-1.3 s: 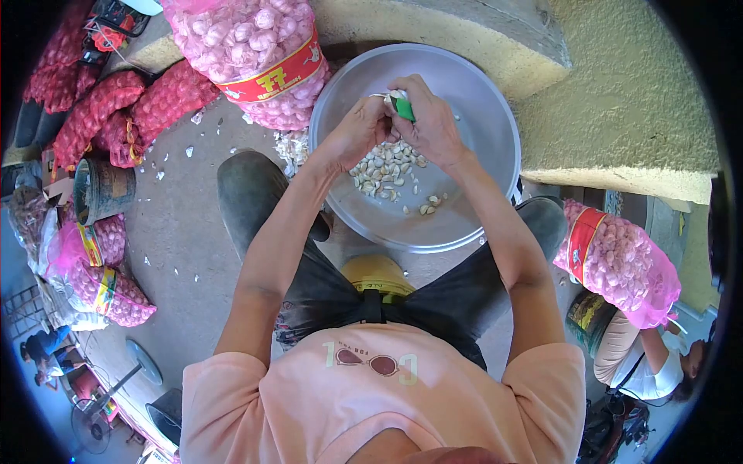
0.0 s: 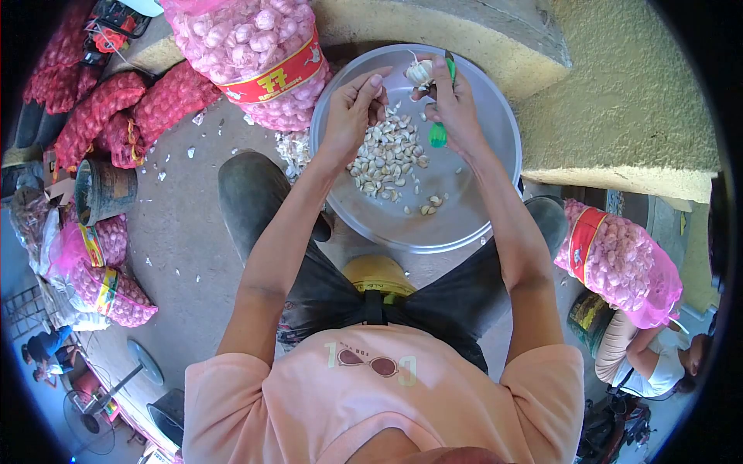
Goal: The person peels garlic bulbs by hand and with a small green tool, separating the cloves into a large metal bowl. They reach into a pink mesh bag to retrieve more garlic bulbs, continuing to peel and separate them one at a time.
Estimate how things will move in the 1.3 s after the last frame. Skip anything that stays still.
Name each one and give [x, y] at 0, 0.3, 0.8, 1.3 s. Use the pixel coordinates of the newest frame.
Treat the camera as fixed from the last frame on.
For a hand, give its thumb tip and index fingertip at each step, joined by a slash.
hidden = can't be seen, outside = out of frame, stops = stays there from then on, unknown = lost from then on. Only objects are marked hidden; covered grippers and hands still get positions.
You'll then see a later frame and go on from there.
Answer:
white garlic bulb: [419, 73] [406, 78] [400, 79] [397, 82]
green utility knife: [443, 102] [433, 104] [430, 106] [428, 88]
left hand: [379, 82]/[391, 77] [395, 85]/[393, 68] stops
right hand: [440, 60]/[417, 65] [416, 70]/[401, 68] [407, 82]/[397, 67] [405, 84]/[398, 69]

